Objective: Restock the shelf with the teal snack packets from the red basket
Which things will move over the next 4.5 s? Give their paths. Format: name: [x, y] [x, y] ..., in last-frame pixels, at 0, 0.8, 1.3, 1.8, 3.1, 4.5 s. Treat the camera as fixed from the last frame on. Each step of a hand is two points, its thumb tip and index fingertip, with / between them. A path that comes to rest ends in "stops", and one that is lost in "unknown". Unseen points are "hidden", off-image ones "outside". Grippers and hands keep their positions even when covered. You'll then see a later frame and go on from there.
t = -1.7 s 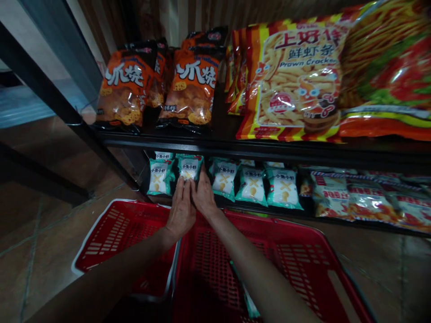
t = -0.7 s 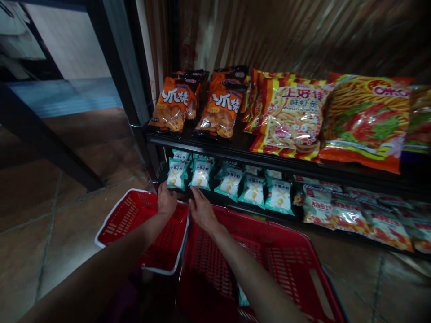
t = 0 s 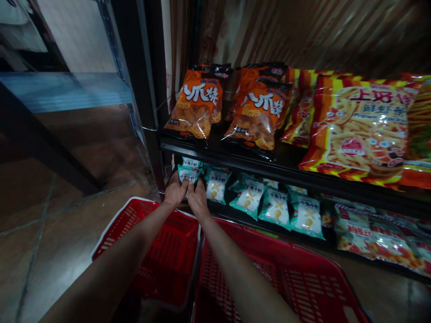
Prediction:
left hand: [186, 177]/[182, 172] [185, 174]/[181, 167] [184, 178]/[177, 169] [184, 180]/[176, 171] [188, 200]/[178, 180] [186, 200]/[179, 180]
right hand: [191, 181]/[196, 177] [190, 177]/[194, 173] [190, 179]/[196, 174] [186, 181]/[194, 175] [194, 226]/[197, 213] [197, 233]/[198, 220]

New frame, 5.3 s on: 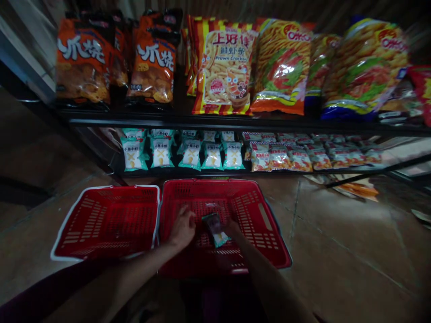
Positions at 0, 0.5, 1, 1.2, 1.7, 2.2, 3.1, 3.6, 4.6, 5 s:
teal snack packet: [206, 224] [210, 227] [202, 208] [195, 216] [179, 217] [181, 201] [193, 188] [193, 187] [190, 182] [183, 178]
left hand: [190, 222]/[197, 218] [195, 232]/[202, 227] [188, 201]/[181, 194] [183, 196]/[181, 193] [175, 193]/[175, 188] [173, 182]/[178, 184] [184, 202]/[185, 197] [184, 201]/[185, 198] [183, 195]/[182, 184] [181, 192]/[177, 183]

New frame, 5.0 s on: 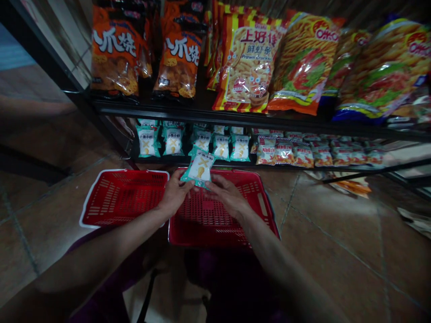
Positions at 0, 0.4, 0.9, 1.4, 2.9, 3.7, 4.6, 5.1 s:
teal snack packet: [199, 169] [201, 175] [195, 178] [195, 175] [191, 178] [199, 193] [198, 193] [193, 182]
left hand: [196, 180]/[191, 172] [196, 176]/[198, 175] [190, 173]/[196, 173] [192, 173]/[196, 172] [181, 167]/[185, 169] [192, 175]/[196, 175] [193, 176]/[193, 175] [182, 168]/[184, 168]
right hand: [205, 183]/[205, 178] [211, 190]/[211, 177] [209, 187]/[210, 178] [209, 184]/[212, 182] [185, 207]/[181, 204] [210, 173]/[210, 175] [211, 172]/[208, 177] [203, 183]/[201, 184]

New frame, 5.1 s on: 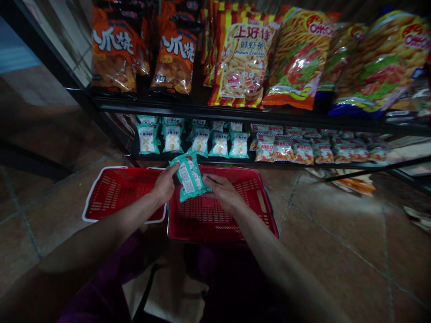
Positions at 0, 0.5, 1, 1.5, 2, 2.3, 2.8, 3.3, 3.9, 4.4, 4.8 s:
left hand: [180, 163]/[182, 163] [177, 162]/[182, 163] [177, 163]/[181, 163] [174, 161]/[176, 163] [173, 161]/[175, 163] [174, 162]/[174, 164] [177, 164]/[175, 166] [180, 165]/[180, 167] [184, 166]/[184, 168] [185, 168]/[184, 169] [189, 170]/[190, 171]
right hand: [200, 176]/[199, 178] [200, 179]/[198, 174] [205, 174]/[204, 174] [198, 181]/[201, 184] [199, 181]/[202, 185] [203, 183]/[207, 161] [204, 186]/[201, 162] [205, 190]/[195, 167] [184, 203]/[192, 169] [204, 184]/[200, 168] [206, 182]/[202, 172]

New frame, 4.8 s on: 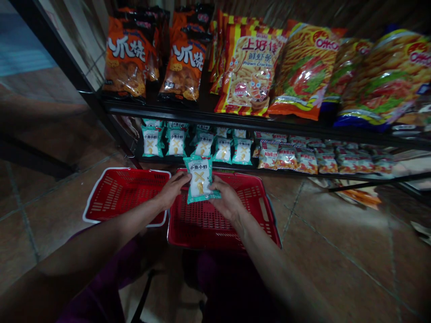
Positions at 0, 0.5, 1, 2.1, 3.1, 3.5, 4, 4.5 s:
teal snack packet: [200, 179] [198, 175] [196, 173] [214, 169] [221, 158] [221, 157] [222, 154] [224, 149]
left hand: [192, 175]/[193, 175] [196, 180]/[193, 170] [196, 178]/[191, 166] [216, 176]/[209, 165] [220, 164]/[217, 155] [221, 163]/[217, 154] [222, 162]/[217, 152] [223, 157]/[218, 148]
right hand: [209, 188]/[205, 177] [205, 183]/[205, 173] [201, 179]/[201, 171] [219, 177]/[218, 169] [232, 153]/[229, 155] [232, 154]/[229, 154] [234, 152]/[229, 151] [234, 146]/[230, 145]

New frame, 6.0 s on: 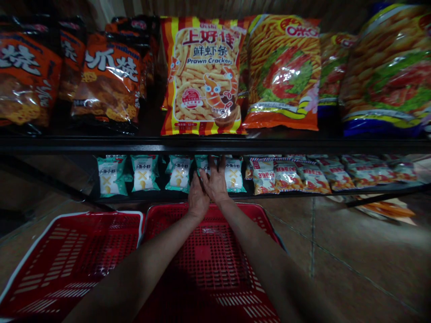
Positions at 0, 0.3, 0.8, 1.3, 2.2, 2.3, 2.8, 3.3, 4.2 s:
left hand: [209, 184]/[197, 170] [206, 192]/[198, 174] [204, 196]/[198, 175] [199, 213]/[200, 188] [189, 180]/[193, 166] [190, 173]/[194, 158] [186, 163]/[185, 152] [190, 161]/[187, 154] [205, 183]/[203, 169]
right hand: [201, 169]/[209, 155] [200, 169]/[208, 155] [200, 167]/[209, 154] [199, 169]/[210, 156] [202, 177]/[213, 163] [202, 177]/[212, 163] [200, 177]/[210, 163] [200, 177]/[209, 162] [207, 178]/[209, 161]

